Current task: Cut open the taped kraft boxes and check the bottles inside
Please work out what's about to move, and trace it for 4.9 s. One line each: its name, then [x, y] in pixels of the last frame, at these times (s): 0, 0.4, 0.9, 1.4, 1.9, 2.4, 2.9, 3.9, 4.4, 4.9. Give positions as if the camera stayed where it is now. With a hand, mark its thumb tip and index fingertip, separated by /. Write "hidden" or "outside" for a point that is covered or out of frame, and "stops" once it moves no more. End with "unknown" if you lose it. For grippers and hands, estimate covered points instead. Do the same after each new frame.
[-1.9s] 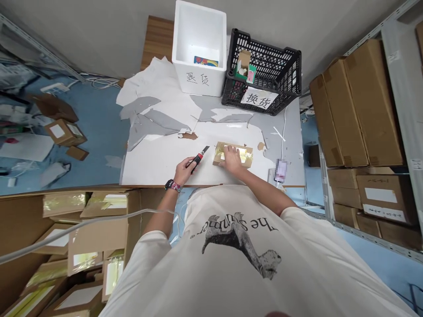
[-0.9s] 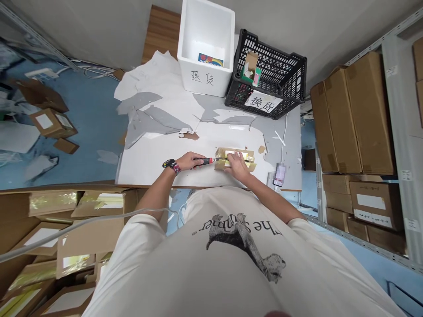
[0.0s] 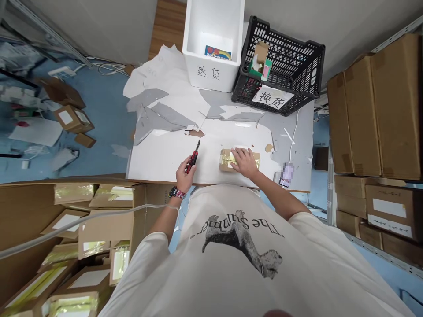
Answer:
red and black utility knife: [193, 158] [208, 166] [212, 162] [213, 159] [212, 162] [201, 158] [199, 153] [195, 157] stops
small taped kraft box: [239, 161] [240, 159] [239, 159] [239, 158] [239, 160] [238, 161] [239, 160] [240, 148] [234, 156] [233, 155]
left hand: [195, 165]/[191, 156] [207, 171]/[209, 162] [208, 168]/[211, 159] [208, 164]/[212, 155] [207, 168]/[211, 159] [202, 168]/[204, 158] [198, 160]/[196, 151] [223, 158]/[223, 152] [225, 157]/[218, 154] [223, 158]/[216, 150]
right hand: [231, 162]/[230, 149] [233, 154]/[230, 148] [233, 154]/[230, 149] [235, 152]/[231, 151] [233, 158]/[229, 151] [238, 154]/[232, 150] [231, 159]/[230, 151] [256, 156]/[256, 149] [251, 161]/[246, 160] [245, 162]/[245, 162]

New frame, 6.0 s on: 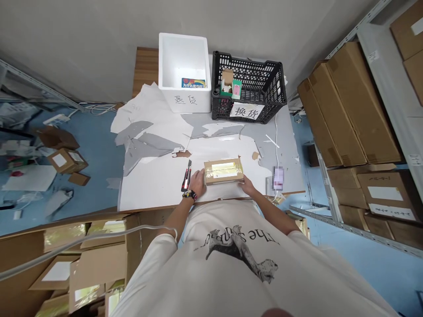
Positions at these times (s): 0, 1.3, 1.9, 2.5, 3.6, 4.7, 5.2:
red and black utility knife: [186, 177] [249, 162] [228, 168] [222, 161] [254, 169] [251, 172] [246, 175]
right hand: [238, 183]/[238, 175] [246, 168]/[244, 166] [227, 173]/[221, 165] [219, 170]/[215, 167] [253, 174]/[250, 170] [251, 175]/[248, 172] [250, 181]/[246, 170]

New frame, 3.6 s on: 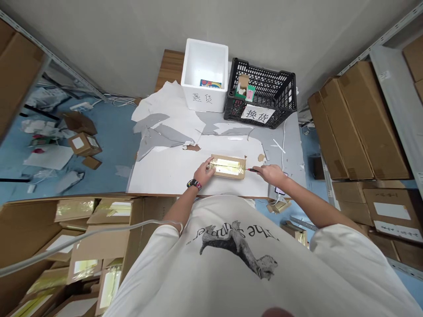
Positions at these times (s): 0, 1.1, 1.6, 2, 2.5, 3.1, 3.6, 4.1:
red and black utility knife: [258, 170] [255, 173] [250, 175] [248, 177] [247, 176] [249, 172] [250, 171] [265, 171]
left hand: [214, 168]/[212, 157] [221, 167]/[223, 155] [231, 165]/[233, 156] [232, 164]/[234, 156] [232, 164]/[234, 156] [232, 163]/[234, 156] [232, 162]/[234, 156] [232, 166]/[236, 157]
right hand: [258, 172]/[254, 169] [255, 175]/[253, 172] [254, 179]/[251, 169] [251, 178]/[251, 179] [249, 180]/[249, 176] [251, 175]/[251, 167] [252, 174]/[253, 167] [263, 174]/[266, 168]

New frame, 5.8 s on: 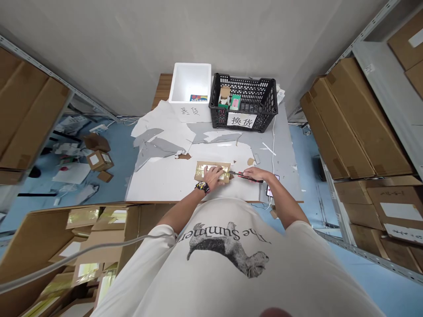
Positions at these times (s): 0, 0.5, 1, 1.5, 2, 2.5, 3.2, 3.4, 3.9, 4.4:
red and black utility knife: [244, 175] [245, 179] [213, 174] [184, 169] [179, 174] [182, 174] [168, 170] [170, 175] [178, 183] [187, 179]
left hand: [223, 183]/[225, 174] [223, 181]/[226, 172] [221, 172]/[219, 164] [186, 173]/[186, 171] [183, 177]/[188, 175] [185, 177]/[191, 176] [169, 170]/[174, 170] [174, 178]/[177, 173] [180, 188]/[181, 180] [188, 182]/[191, 174]

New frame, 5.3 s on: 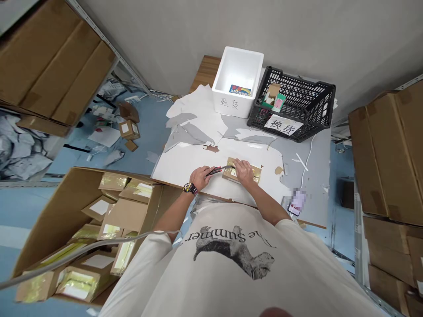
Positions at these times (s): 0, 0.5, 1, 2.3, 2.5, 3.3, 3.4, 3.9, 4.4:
red and black utility knife: [213, 171] [213, 169] [205, 161] [200, 170] stops
small taped kraft box: [242, 172] [240, 172] [240, 173] [238, 170] [232, 167] [231, 167] [231, 166] [239, 170] [238, 172]
green product carton: hidden hidden hidden [238, 170] [232, 167] [229, 166] [231, 166] [239, 169] [237, 174]
left hand: [211, 175]/[214, 167] [209, 171]/[212, 163] [205, 165]/[205, 158] [226, 176]/[228, 175] [221, 177]/[223, 174] [219, 178]/[222, 173] [221, 178]/[223, 175] [226, 178]/[231, 175] [227, 179]/[226, 174]
right hand: [234, 167]/[231, 160] [235, 166]/[232, 160] [233, 171]/[233, 162] [263, 177]/[258, 177] [252, 172]/[246, 174] [249, 172]/[246, 171] [250, 172]/[247, 172] [250, 174]/[251, 166] [245, 179]/[247, 176]

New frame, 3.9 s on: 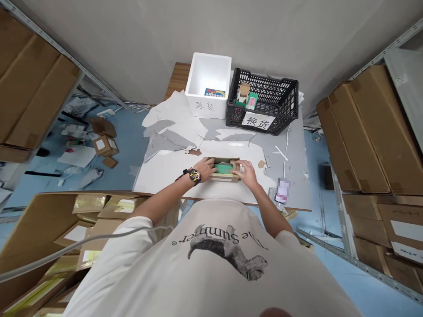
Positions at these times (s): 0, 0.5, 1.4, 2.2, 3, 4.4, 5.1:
small taped kraft box: [223, 169] [223, 171] [222, 173] [221, 167] [219, 146] stops
green product carton: [223, 168] [222, 174] [218, 173] [219, 170] [240, 154] [221, 173] [221, 174]
cream bottle with metal cap: hidden hidden hidden hidden [260, 159] [224, 173] [237, 159]
left hand: [212, 179]/[216, 176] [213, 179]/[212, 175] [211, 186]/[216, 162] [214, 182]/[211, 173] [216, 161]/[217, 150] [222, 181]/[219, 173] [214, 172]/[215, 159]
right hand: [234, 171]/[234, 164] [230, 177]/[232, 174] [211, 171]/[216, 170] [229, 177]/[225, 164] [247, 164]/[262, 146] [224, 177]/[225, 173] [253, 151]/[258, 144]

